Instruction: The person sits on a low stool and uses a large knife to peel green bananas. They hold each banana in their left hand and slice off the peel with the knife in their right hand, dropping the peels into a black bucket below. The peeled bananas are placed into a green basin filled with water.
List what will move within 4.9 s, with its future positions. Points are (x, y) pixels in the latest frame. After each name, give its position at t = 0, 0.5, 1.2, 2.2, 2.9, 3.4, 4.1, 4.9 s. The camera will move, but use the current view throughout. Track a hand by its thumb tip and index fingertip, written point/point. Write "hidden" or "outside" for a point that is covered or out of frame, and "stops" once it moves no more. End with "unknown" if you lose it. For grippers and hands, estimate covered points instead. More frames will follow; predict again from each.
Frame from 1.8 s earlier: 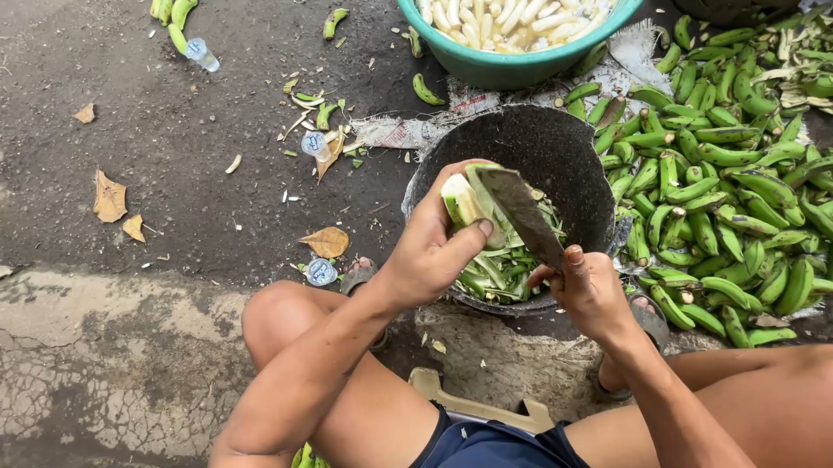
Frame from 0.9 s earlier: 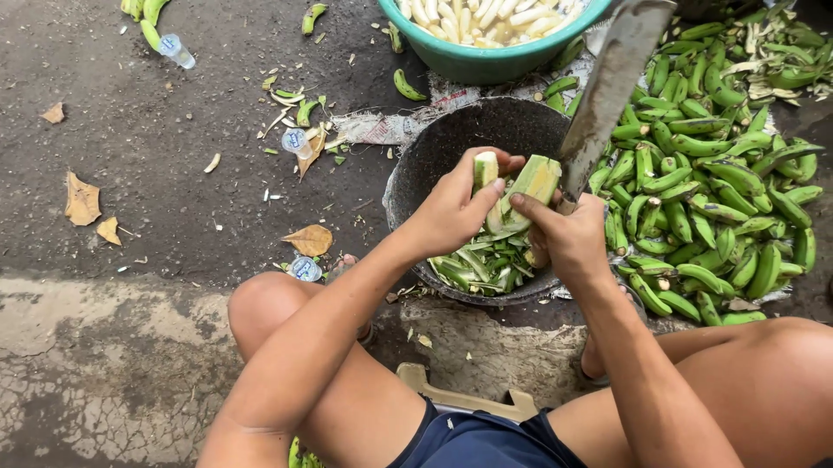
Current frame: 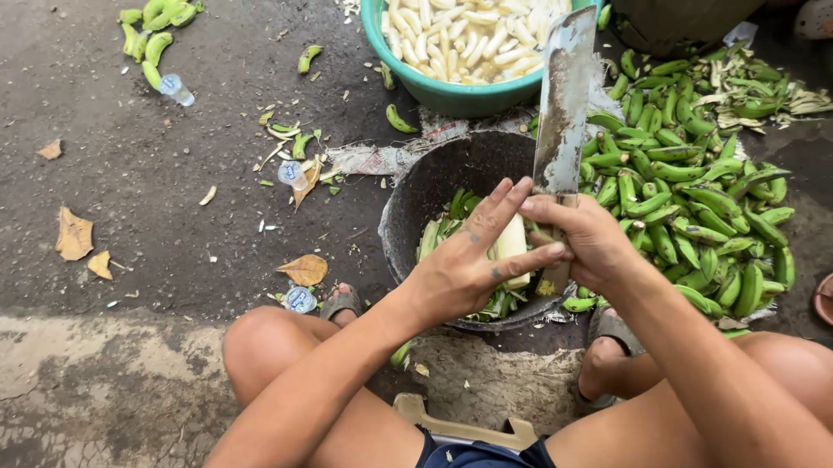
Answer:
large steel knife: (564, 117) (499, 185) (468, 256) (513, 187) (481, 233) (473, 245) (443, 275) (465, 254)
partly peeled banana: (512, 247) (496, 232) (465, 256) (454, 250) (433, 217) (439, 214) (452, 216) (475, 248)
left hand: (528, 273)/(559, 251) (485, 221)/(501, 223) (454, 217)/(488, 224) (453, 211)/(462, 214) (451, 218)/(443, 199) (401, 187)/(431, 198) (418, 194)/(456, 196) (461, 191)/(492, 226)
right hand: (520, 206)/(515, 218) (506, 235)/(504, 238) (502, 279)/(543, 288) (546, 230)/(557, 290) (519, 275)/(479, 307) (508, 281)/(529, 313) (481, 305)/(519, 307) (506, 280)/(548, 287)

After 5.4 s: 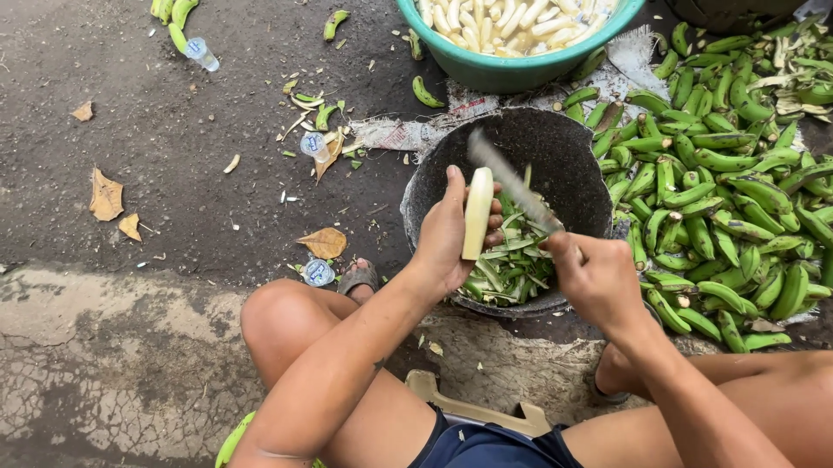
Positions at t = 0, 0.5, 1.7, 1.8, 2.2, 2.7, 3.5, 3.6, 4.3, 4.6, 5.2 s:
large steel knife: (518, 189) (464, 271) (503, 222) (515, 203) (492, 235) (572, 154) (763, 73) (767, 78) (627, 138) (592, 144) (597, 171)
partly peeled banana: (478, 213) (474, 204) (499, 229) (499, 242) (496, 227) (524, 278) hidden hidden hidden hidden hidden
left hand: (448, 166)/(497, 191) (443, 169)/(479, 173) (501, 202)/(528, 179) (504, 207)/(526, 187) (494, 196)/(527, 188) (524, 238)/(523, 261) (535, 273)/(521, 256) (528, 303)/(517, 263) (508, 327)/(504, 279) (513, 332)/(502, 300) (505, 344)/(503, 292)
right hand: (550, 238)/(556, 281) (501, 302)/(543, 294) (539, 256)/(579, 268) (551, 243)/(599, 259) (529, 260)/(570, 275) (538, 245)/(532, 247) (677, 115)/(674, 165) (697, 116)/(695, 172) (623, 185)/(627, 174) (640, 182)/(624, 162) (613, 178)/(606, 186)

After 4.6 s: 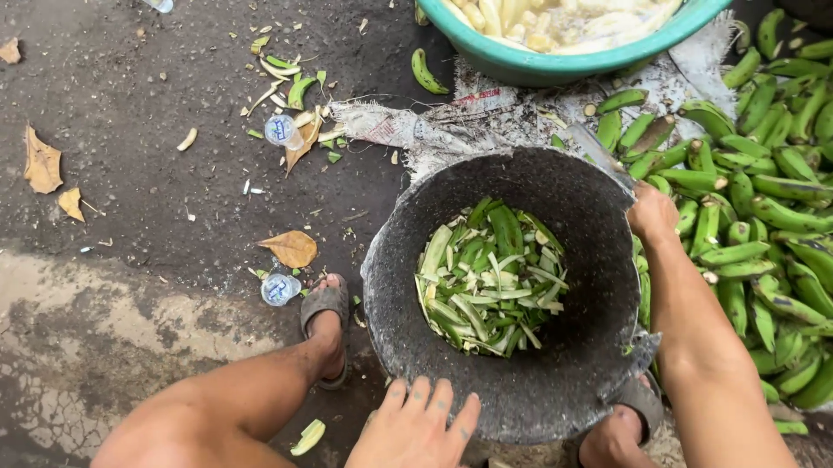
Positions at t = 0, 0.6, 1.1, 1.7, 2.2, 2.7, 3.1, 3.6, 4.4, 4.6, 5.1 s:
large steel knife: (601, 159) (604, 190) (638, 183) (742, 161) (548, 346) (457, 424) (495, 310) (489, 340) (514, 369) (503, 387) (491, 363)
green banana: hidden hidden hidden (625, 222) (489, 356) (487, 371) (469, 437) (461, 351) (407, 370) (393, 413) (374, 458)
left hand: (482, 453)/(474, 395) (474, 454)/(476, 380) (490, 447)/(476, 378) (525, 331)/(496, 248) (518, 405)/(504, 332) (484, 411)/(481, 388) (486, 464)/(483, 428) (472, 434)/(477, 376) (416, 398)/(425, 331) outside/(438, 375) outside/(421, 426)
right hand: (654, 213)/(637, 183) (623, 201)/(613, 209) (626, 208)/(617, 226) (631, 265)/(628, 263) outside/(559, 428) outside (550, 373)/(548, 403) (546, 411)/(525, 420) (556, 460)/(485, 463) outside/(472, 465) (530, 430)/(485, 437)

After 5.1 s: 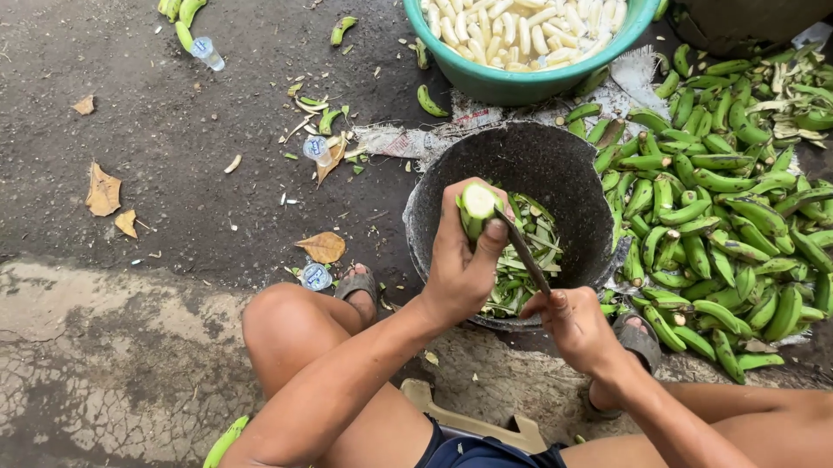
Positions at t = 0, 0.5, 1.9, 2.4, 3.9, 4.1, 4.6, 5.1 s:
large steel knife: (525, 255) (527, 240) (560, 175) (669, 131) (611, 155) (580, 186) (523, 255) (519, 240)
green banana: (478, 213) (483, 205) (534, 278) (532, 228) (498, 234) (484, 211) (473, 207) (475, 208)
left hand: (499, 222)/(502, 201) (491, 207)/(503, 182) (541, 265)/(539, 235) (513, 225)/(527, 193) (510, 204)/(511, 211) (509, 209)/(487, 180) (499, 220)/(495, 183) (496, 216)/(504, 189)
right hand: (558, 288)/(520, 324) (571, 269)/(543, 302) (534, 270)/(546, 280) (579, 213)/(566, 229) (555, 249)/(568, 208) (613, 250)/(537, 273) (564, 294)/(514, 316) (560, 278)/(524, 296)

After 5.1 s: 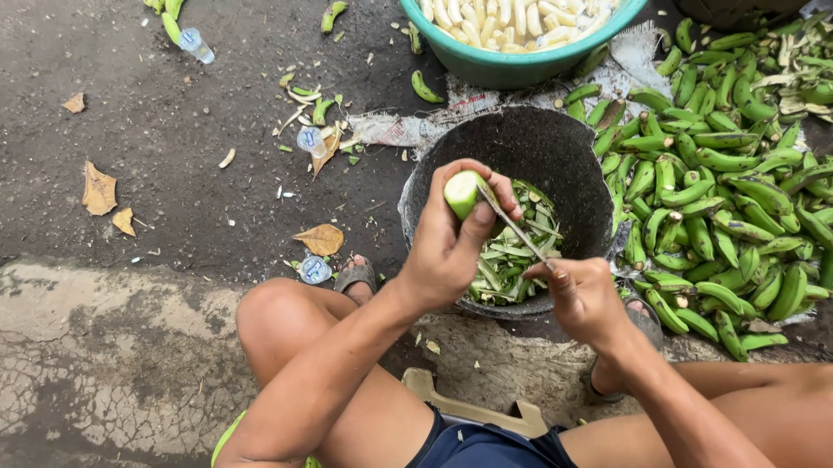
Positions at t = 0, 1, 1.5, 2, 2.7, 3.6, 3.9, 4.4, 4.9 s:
large steel knife: (515, 227) (599, 187) (632, 131) (626, 128) (599, 153) (609, 182) (585, 192) (537, 239) (532, 235)
green banana: (465, 198) (498, 192) (534, 235) (507, 247) (515, 260) (544, 226) (486, 169) (485, 172) (490, 184)
left hand: (486, 206)/(496, 177) (509, 186)/(521, 139) (533, 205)/(543, 191) (501, 186)/(521, 214) (515, 195)/(517, 212) (519, 179)/(553, 250) (495, 178)/(503, 146) (502, 183)/(510, 149) (509, 192)/(506, 167)
right hand: (557, 265)/(521, 284) (571, 269)/(543, 281) (557, 221)/(549, 209) (556, 213)/(553, 204) (545, 240)/(534, 224) (533, 241)/(554, 199) (580, 264)/(530, 267) (577, 275)/(516, 297) (563, 281)/(506, 312)

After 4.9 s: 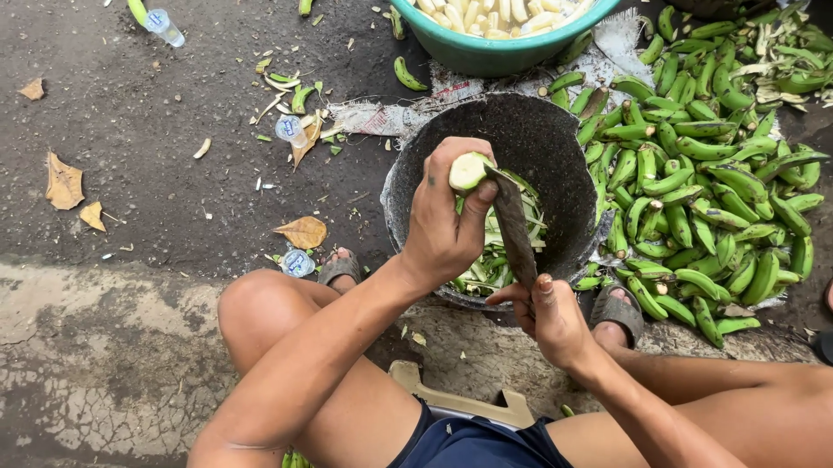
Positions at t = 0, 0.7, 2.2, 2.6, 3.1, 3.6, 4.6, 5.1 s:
large steel knife: (514, 227) (501, 205) (491, 197) (565, 131) (522, 140) (570, 123) (503, 182) (482, 215)
green banana: (470, 177) (453, 164) (453, 161) (489, 192) (501, 205) (489, 225) (478, 248) (479, 233)
left hand: (489, 185)/(487, 159) (452, 158)/(474, 146) (426, 121)/(459, 130) (477, 153)/(495, 166) (484, 171)/(502, 198) (469, 160)/(506, 209) (471, 201)/(500, 217) (470, 189)/(497, 197)
right hand: (546, 274)/(489, 305) (546, 251)/(505, 287) (542, 227)/(521, 280) (499, 244)/(508, 223) (506, 236)/(506, 243) (528, 215)/(538, 249) (535, 226)/(576, 263) (518, 257)/(561, 283)

